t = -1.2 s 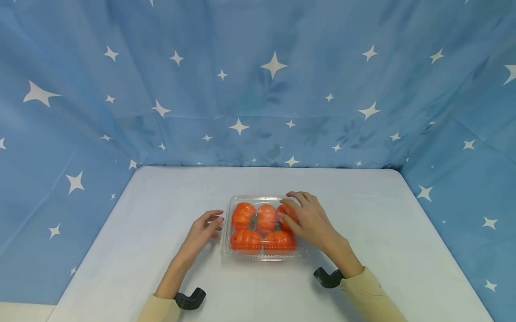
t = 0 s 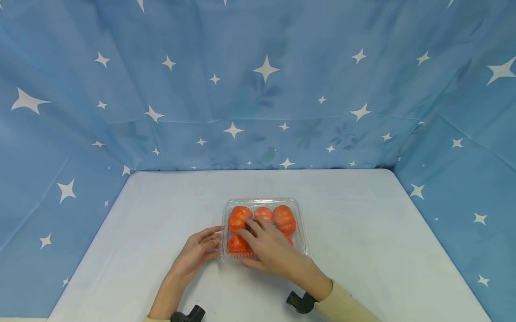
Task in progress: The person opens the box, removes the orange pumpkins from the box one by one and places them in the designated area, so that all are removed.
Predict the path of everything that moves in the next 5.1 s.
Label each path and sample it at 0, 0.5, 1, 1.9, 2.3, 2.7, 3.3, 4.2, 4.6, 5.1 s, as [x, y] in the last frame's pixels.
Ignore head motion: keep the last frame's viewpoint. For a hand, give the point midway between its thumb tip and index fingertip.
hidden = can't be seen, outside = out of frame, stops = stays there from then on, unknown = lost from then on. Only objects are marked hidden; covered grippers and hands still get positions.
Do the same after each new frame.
right hand: [242, 249] [241, 251] [240, 251] [238, 252] [237, 251] [239, 246] [242, 241] [262, 246] [268, 246] [276, 247]

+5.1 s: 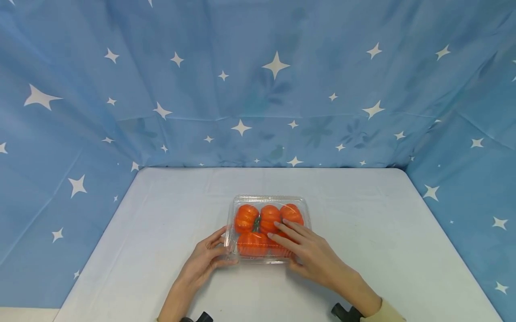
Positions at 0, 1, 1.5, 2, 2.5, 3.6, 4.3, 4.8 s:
clear plastic clamshell box: [268, 229] [268, 228] [268, 229] [268, 229] [268, 229] [263, 231] [258, 225] [259, 223]
left hand: [232, 239] [232, 239] [232, 239] [231, 239] [232, 239] [226, 242] [222, 246] [221, 248]
right hand: [284, 247] [299, 241] [301, 242] [302, 244] [304, 242] [307, 205] [300, 182] [297, 174]

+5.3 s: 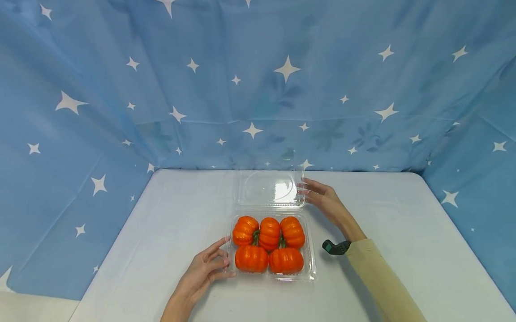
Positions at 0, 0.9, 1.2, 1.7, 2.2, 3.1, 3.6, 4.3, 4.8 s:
left hand: [232, 250] [232, 250] [232, 250] [232, 249] [233, 249] [232, 231] [235, 227] stops
right hand: [307, 186] [306, 194] [308, 196] [308, 202] [303, 216] [294, 234] [295, 236] [295, 234] [301, 229]

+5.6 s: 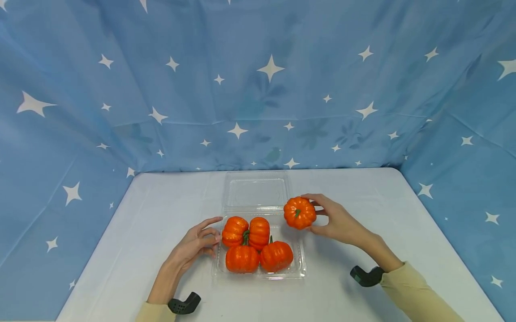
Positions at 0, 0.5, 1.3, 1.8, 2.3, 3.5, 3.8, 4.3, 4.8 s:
small orange pumpkin: [299, 213] [317, 205] [318, 198] stops
right hand: [308, 214] [328, 206] [328, 199] [329, 197] [328, 202] [281, 236] [278, 243] [276, 256] [275, 257]

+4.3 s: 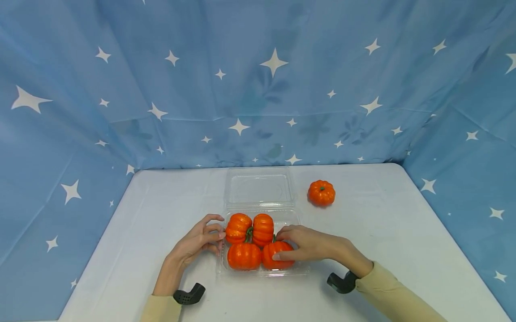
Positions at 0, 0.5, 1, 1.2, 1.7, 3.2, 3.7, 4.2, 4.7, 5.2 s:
small orange pumpkin: [278, 255] [277, 255] [281, 253] [284, 253] [294, 242] [347, 213] [350, 204] stops
right hand: [280, 253] [280, 255] [286, 256] [288, 255] [298, 246] [351, 217] [355, 207] [355, 206] [354, 206] [337, 209]

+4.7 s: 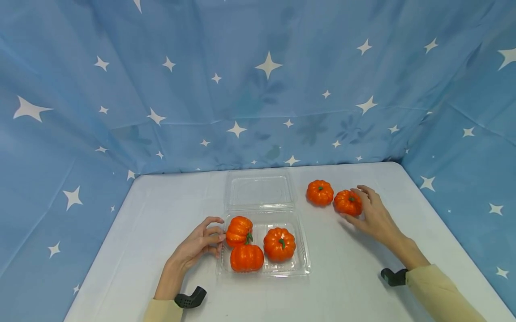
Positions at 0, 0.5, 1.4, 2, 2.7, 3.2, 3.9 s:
small orange pumpkin: [279, 245] [279, 245] [279, 245] [278, 244] [279, 240] [293, 231] [313, 220]
right hand: [352, 205] [335, 208] [290, 234] [279, 245] [279, 242] [295, 234] [316, 223]

